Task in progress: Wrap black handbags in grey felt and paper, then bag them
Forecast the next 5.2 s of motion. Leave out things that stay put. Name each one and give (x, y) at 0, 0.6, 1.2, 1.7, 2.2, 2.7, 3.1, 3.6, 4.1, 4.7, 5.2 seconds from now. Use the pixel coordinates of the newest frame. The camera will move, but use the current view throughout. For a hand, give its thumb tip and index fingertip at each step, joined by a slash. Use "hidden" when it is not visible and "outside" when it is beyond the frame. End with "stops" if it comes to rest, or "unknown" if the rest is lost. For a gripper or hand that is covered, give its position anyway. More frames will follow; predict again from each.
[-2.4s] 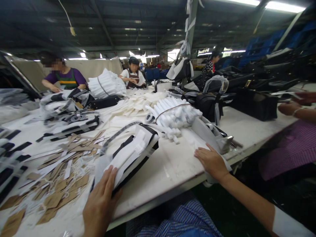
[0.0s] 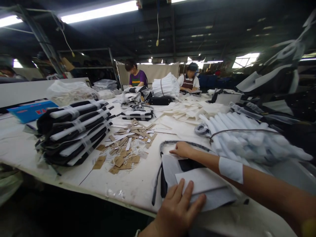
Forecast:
black handbag wrapped in felt and paper: (197, 181) (202, 187) (206, 187) (205, 182) (206, 184) (207, 190) (203, 187) (205, 187) (208, 187) (204, 183) (204, 183)
translucent white wrapping strip: (184, 189) (172, 153) (177, 172) (196, 202) (196, 212) (197, 217) (196, 217) (197, 218) (196, 221) (187, 226) outside
left hand: (197, 203)/(204, 197) (203, 211)/(209, 204) (199, 211)/(204, 199) (198, 215)/(200, 201) (188, 215)/(194, 205) (189, 215)/(197, 202) (190, 214)/(197, 201) (189, 213)/(197, 201) (189, 212)/(197, 198) (186, 206)/(191, 194) (186, 204)/(190, 190)
right hand: (170, 152)/(177, 154) (167, 148)/(170, 148) (186, 180)/(176, 157) (201, 204)/(196, 206) (208, 224)/(198, 223) (196, 178)/(189, 175) (173, 167)/(174, 171) (225, 232)/(212, 220) outside outside outside

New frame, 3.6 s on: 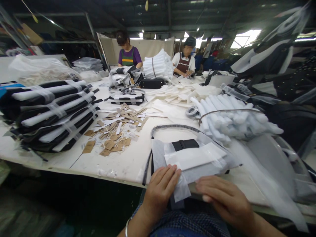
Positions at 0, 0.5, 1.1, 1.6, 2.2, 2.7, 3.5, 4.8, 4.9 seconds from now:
translucent white wrapping strip: (180, 184) (179, 187) (171, 191) (170, 200) (173, 205) (176, 205) (177, 201) (179, 208) (180, 210)
left hand: (173, 181)/(181, 172) (173, 180)/(181, 170) (172, 177)/(176, 167) (172, 175)/(175, 164) (172, 175)/(175, 163) (173, 174)/(177, 160) (173, 177)/(177, 163) (169, 174)/(177, 166) (169, 174)/(177, 166)
right hand: (201, 192)/(192, 185) (182, 200)/(176, 199) (179, 211)/(171, 208) (179, 226)/(169, 220) (182, 236)/(173, 230) outside/(177, 234) (183, 182)/(179, 181) (184, 217)/(173, 210) (188, 220)/(175, 212)

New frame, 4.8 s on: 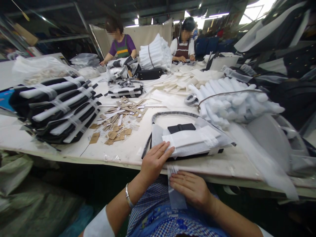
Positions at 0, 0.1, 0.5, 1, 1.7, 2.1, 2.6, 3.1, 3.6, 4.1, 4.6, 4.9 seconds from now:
black handbag wrapped in felt and paper: (187, 140) (187, 141) (186, 139) (182, 138) (184, 141) (181, 140) (182, 141) (182, 140) (180, 140) (178, 138) stops
translucent white wrapping strip: (175, 183) (176, 184) (175, 157) (170, 146) (174, 145) (171, 147) (171, 146) (171, 147) (171, 148) (170, 145) stops
piece of clear tape: hidden hidden hidden hidden hidden hidden hidden hidden (312, 175) (311, 181) (203, 136) (172, 139)
right hand: (180, 190)/(170, 185) (182, 192)/(172, 186) (180, 153)/(169, 152) (169, 142)/(171, 141) (178, 134)/(176, 131) (293, 133)/(290, 133) unknown

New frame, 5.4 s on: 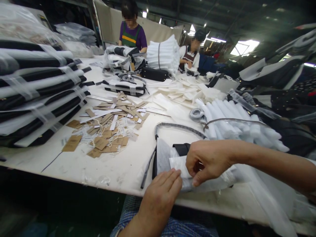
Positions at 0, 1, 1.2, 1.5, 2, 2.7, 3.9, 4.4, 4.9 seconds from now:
black handbag wrapped in felt and paper: (190, 168) (192, 170) (192, 170) (194, 168) (196, 168) (196, 168) (180, 151) (199, 162) (196, 157)
translucent white wrapping strip: (182, 174) (180, 178) (180, 178) (180, 176) (180, 174) (181, 173) (151, 160) (169, 176) (169, 168)
piece of clear tape: (187, 177) (178, 172) (177, 170) (177, 166) (175, 163) (174, 162) hidden hidden hidden
right hand: (194, 185)/(196, 180) (178, 171)/(180, 165) (176, 173)/(177, 157) (174, 166)/(177, 151) (168, 147)/(170, 146) (169, 149)/(164, 145) (228, 163)/(226, 146) (229, 114)/(221, 115) (201, 107)/(202, 107)

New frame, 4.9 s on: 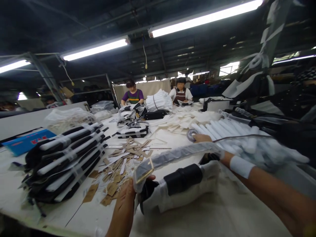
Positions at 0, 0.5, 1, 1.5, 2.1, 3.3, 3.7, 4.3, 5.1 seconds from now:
black handbag wrapped in felt and paper: (179, 184) (179, 195) (181, 232) (178, 226) (196, 216) hidden hidden hidden outside
translucent white wrapping strip: (156, 199) (152, 208) outside outside outside hidden hidden hidden outside
coiled strap in grey wrapping: (193, 135) (225, 158) (167, 160) (165, 157) (161, 168) hidden hidden hidden (175, 166)
brown paper strip: hidden hidden hidden hidden hidden outside outside outside (205, 196)
left hand: (136, 180)/(148, 176) (126, 153)/(141, 146) (171, 161)/(167, 160) (175, 157)/(167, 158) (182, 172)/(174, 165) unknown
right hand: (190, 135)/(192, 134) (253, 151)/(233, 159) (187, 167)/(183, 164) (185, 167)/(187, 161) (214, 200)/(200, 186) outside outside outside (217, 207)/(213, 210)

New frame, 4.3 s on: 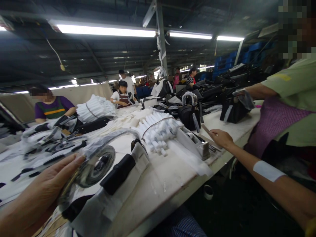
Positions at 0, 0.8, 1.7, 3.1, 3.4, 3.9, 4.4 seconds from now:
black handbag wrapped in felt and paper: hidden (99, 203) (93, 213) (96, 211) (95, 215) (99, 209) (102, 202)
translucent white wrapping strip: hidden (76, 236) outside outside outside outside outside
coiled strap in grey wrapping: hidden (92, 173) (90, 181) (97, 180) (99, 180) stops
brown paper strip: (207, 130) (114, 173) (92, 178) (94, 168) (95, 169) (94, 172) (91, 172)
right hand: (210, 133)/(209, 134) (118, 174)/(124, 178) (98, 165)/(92, 169) (99, 176)/(97, 172) (102, 170)/(100, 175) (95, 174)/(98, 172) (90, 180)/(92, 179)

